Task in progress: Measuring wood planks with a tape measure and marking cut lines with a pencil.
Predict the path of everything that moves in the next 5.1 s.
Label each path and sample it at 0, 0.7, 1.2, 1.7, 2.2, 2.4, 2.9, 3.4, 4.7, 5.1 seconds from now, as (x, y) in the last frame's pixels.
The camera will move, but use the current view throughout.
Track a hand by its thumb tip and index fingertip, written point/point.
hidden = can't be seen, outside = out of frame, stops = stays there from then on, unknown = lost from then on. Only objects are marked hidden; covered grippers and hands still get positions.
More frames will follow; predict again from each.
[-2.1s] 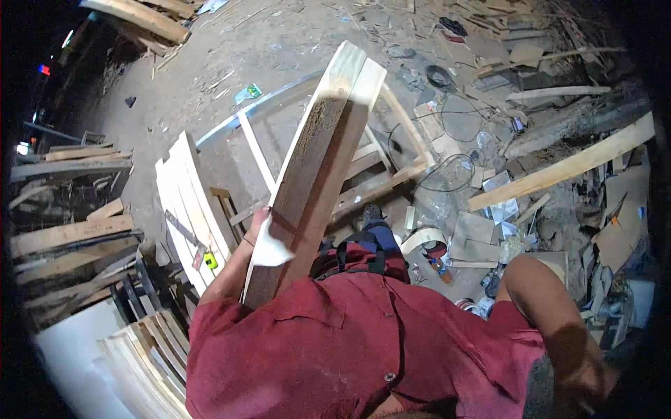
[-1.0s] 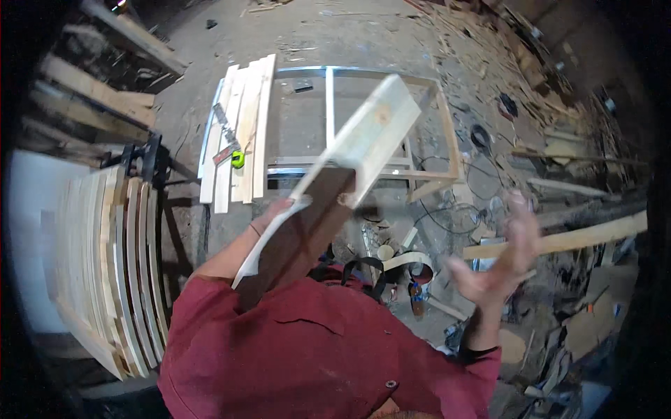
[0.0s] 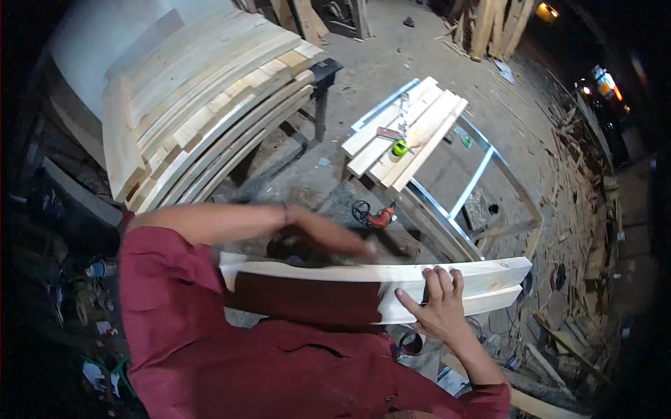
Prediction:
pair of wide wooden planks: (372, 290) (185, 59) (150, 101) (144, 109) stops
pale pine plank: (432, 145) (432, 145) (432, 145) (432, 145) (432, 145) (432, 145) (432, 145) (435, 146) (501, 198) (497, 217)
left hand: (369, 252)/(366, 251) (127, 116)/(124, 103) (121, 122)/(123, 102) (124, 111)/(119, 100) (112, 115)/(114, 108) (108, 116)/(110, 108) (327, 195)/(337, 204) (394, 186)/(392, 199) (462, 221)/(455, 233) (411, 175)/(399, 160)
right hand: (416, 317)/(398, 293) (195, 93)/(206, 46) (126, 99)/(148, 72) (135, 94)/(139, 80) (51, 143)/(50, 145) (60, 140)/(69, 136) (401, 217)/(404, 200) (428, 291)/(416, 297) (511, 195)/(504, 191) (507, 221)/(501, 218)

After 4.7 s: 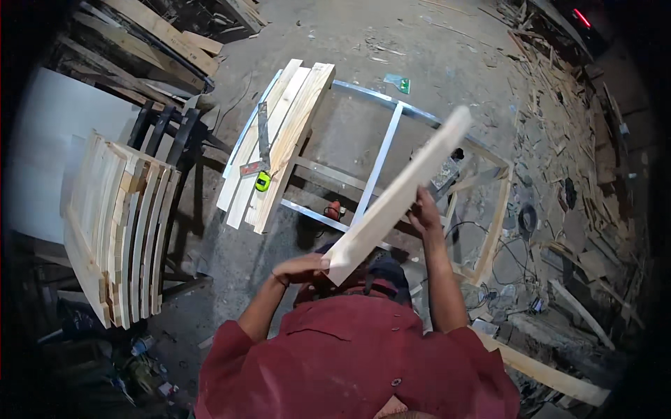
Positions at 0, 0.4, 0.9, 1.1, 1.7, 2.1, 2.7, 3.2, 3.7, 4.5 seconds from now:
pale pine plank: (398, 199) (428, 199) (432, 193) (432, 193) (432, 193) (432, 193) (432, 193) (432, 193) (434, 197) (428, 204)
pine plank with reddish grain: (295, 141) (302, 136) (307, 141) (316, 142) (309, 141) (405, 153) (422, 237) (433, 211) (428, 213) (422, 220)
left hand: (327, 264)/(333, 271) (283, 209)/(265, 199) (285, 221)/(273, 204) (295, 218)/(277, 210) (285, 216)/(276, 209) (310, 217)/(305, 193) (336, 207)/(331, 209) (337, 180)/(329, 172) (345, 175)/(338, 171) (343, 174)/(338, 170)
right hand: (420, 183)/(409, 180) (441, 204)/(434, 200) (417, 223)/(413, 222) (418, 237)/(415, 235) (407, 203)/(404, 202) (423, 167)/(422, 163) (455, 244)/(444, 236) (502, 233)/(507, 232) (501, 236)/(502, 235) (534, 218)/(537, 213)

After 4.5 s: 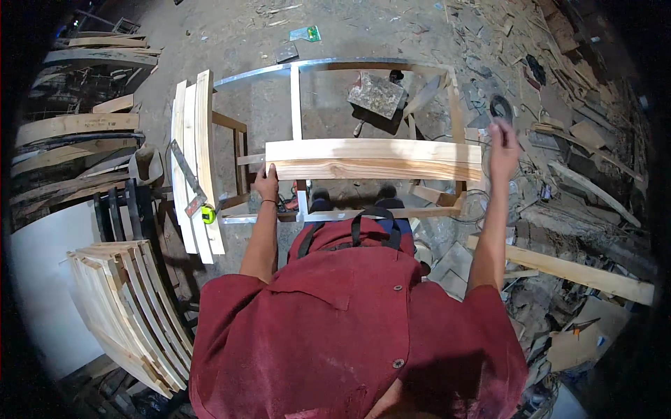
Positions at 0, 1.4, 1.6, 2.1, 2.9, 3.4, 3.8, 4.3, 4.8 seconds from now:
pale pine plank: (374, 150) (369, 146) (372, 147) (372, 147) (377, 149) (380, 131) (379, 120) (374, 126) (374, 126)
pine plank with reddish grain: (374, 170) (366, 165) (371, 168) (371, 168) (376, 168) (379, 147) (378, 143) stops
dark pencil: hidden (488, 149) (391, 156) (386, 149) (418, 200) (423, 191) (428, 206) (412, 195) (349, 185)
left hand: (273, 165)/(269, 162) (339, 166)/(340, 137) (338, 170)/(341, 138) (338, 168)/(341, 137) (357, 173)/(366, 140) (362, 133)/(366, 117) (354, 155)/(354, 107) (338, 172)/(324, 145) (221, 212)/(203, 210)
right hand: (496, 129)/(498, 121) (472, 147)/(474, 143) (385, 157)/(385, 156) (381, 150)/(381, 145) (407, 193)/(409, 188) (418, 186)/(420, 179) (420, 197)/(422, 190) (398, 190)/(395, 193) (343, 184)/(341, 179)

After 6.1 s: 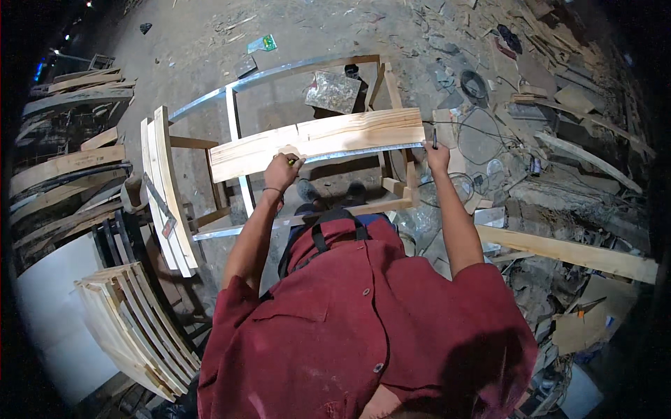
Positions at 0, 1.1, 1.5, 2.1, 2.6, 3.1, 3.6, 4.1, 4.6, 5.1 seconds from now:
neon green tape measure: (290, 160) (291, 160) (290, 160) (288, 159) (289, 160) (288, 160) (288, 159) (272, 164) (207, 182) (207, 183)
dark pencil: (434, 138) (416, 133) (413, 134) (404, 134) (394, 138) (393, 137) (396, 135) (371, 150) (248, 165) (236, 172)
left hand: (302, 161)/(297, 161) (303, 160)/(295, 163) (302, 160)/(294, 162) (302, 159)/(294, 162) (302, 160)/(294, 162) (303, 160)/(295, 163) (302, 159)/(296, 161) (285, 166)/(279, 166) (217, 182)/(216, 182) (217, 182)/(215, 182)
right hand: (423, 143)/(425, 143) (401, 141)/(401, 140) (399, 140)/(399, 140) (390, 142)/(392, 142) (380, 145)/(381, 142) (380, 144)/(381, 142) (381, 143)/(381, 141) (353, 153)/(355, 151) (239, 172)/(240, 168) (228, 179)/(229, 175)

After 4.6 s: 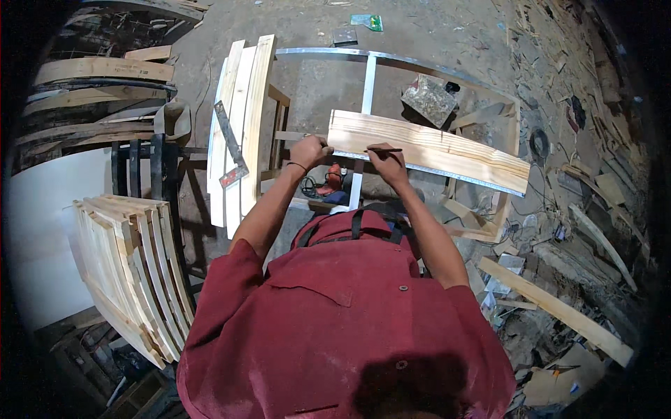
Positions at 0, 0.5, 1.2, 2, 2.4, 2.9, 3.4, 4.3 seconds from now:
neon green tape measure: (319, 146) (318, 147) (320, 146) (321, 129) (319, 114) stops
dark pencil: (384, 150) (363, 150) (364, 149) (408, 169) (438, 184) (531, 174) (525, 164) (524, 162)
left hand: (331, 151)/(325, 149) (331, 151)/(324, 149) (332, 151)/(326, 147) (335, 130)/(327, 129) (331, 116)/(324, 114) (330, 114)/(323, 111) stops
right hand: (371, 152)/(371, 148) (351, 154)/(351, 150) (353, 152)/(352, 149) (400, 161)/(400, 153) (429, 177)/(429, 171) (519, 170)/(518, 167) (516, 164)/(513, 162) (515, 163)/(512, 162)

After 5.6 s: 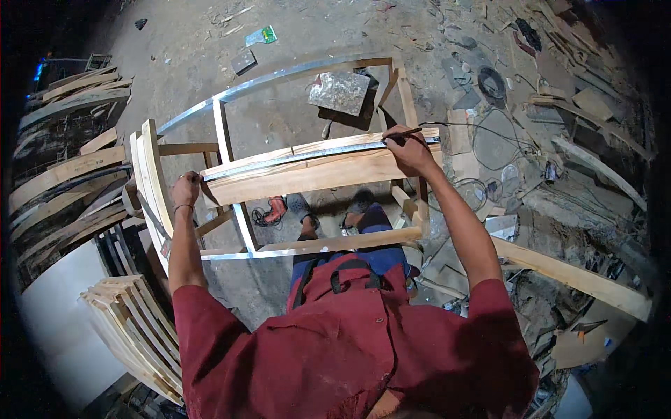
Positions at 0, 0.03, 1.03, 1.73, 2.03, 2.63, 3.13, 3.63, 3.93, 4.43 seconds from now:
neon green tape measure: (192, 180) (192, 180) (195, 179) (202, 177) (206, 177) (205, 177) (221, 196) (232, 209) (160, 202) (166, 208)
dark pencil: (403, 133) (402, 133) (405, 133) (223, 167) (223, 169) (225, 167) (221, 167) (187, 222) (207, 224) (219, 223)
left hand: (201, 176)/(197, 178) (201, 176)/(197, 178) (201, 178)/(197, 177) (206, 178)/(202, 176) (207, 178)/(205, 176) (207, 178)/(204, 177) (219, 194)/(214, 189) (230, 206)/(233, 203) (160, 192)/(160, 197) (170, 231)/(162, 234)
right hand: (388, 140)/(387, 136) (387, 140)/(387, 136) (380, 135)/(379, 132) (214, 175)/(216, 170) (214, 177)/(217, 173) (216, 174)/(219, 171) (207, 175)/(209, 169) (178, 228)/(176, 221) (197, 228)/(195, 221) (208, 227)/(209, 226)

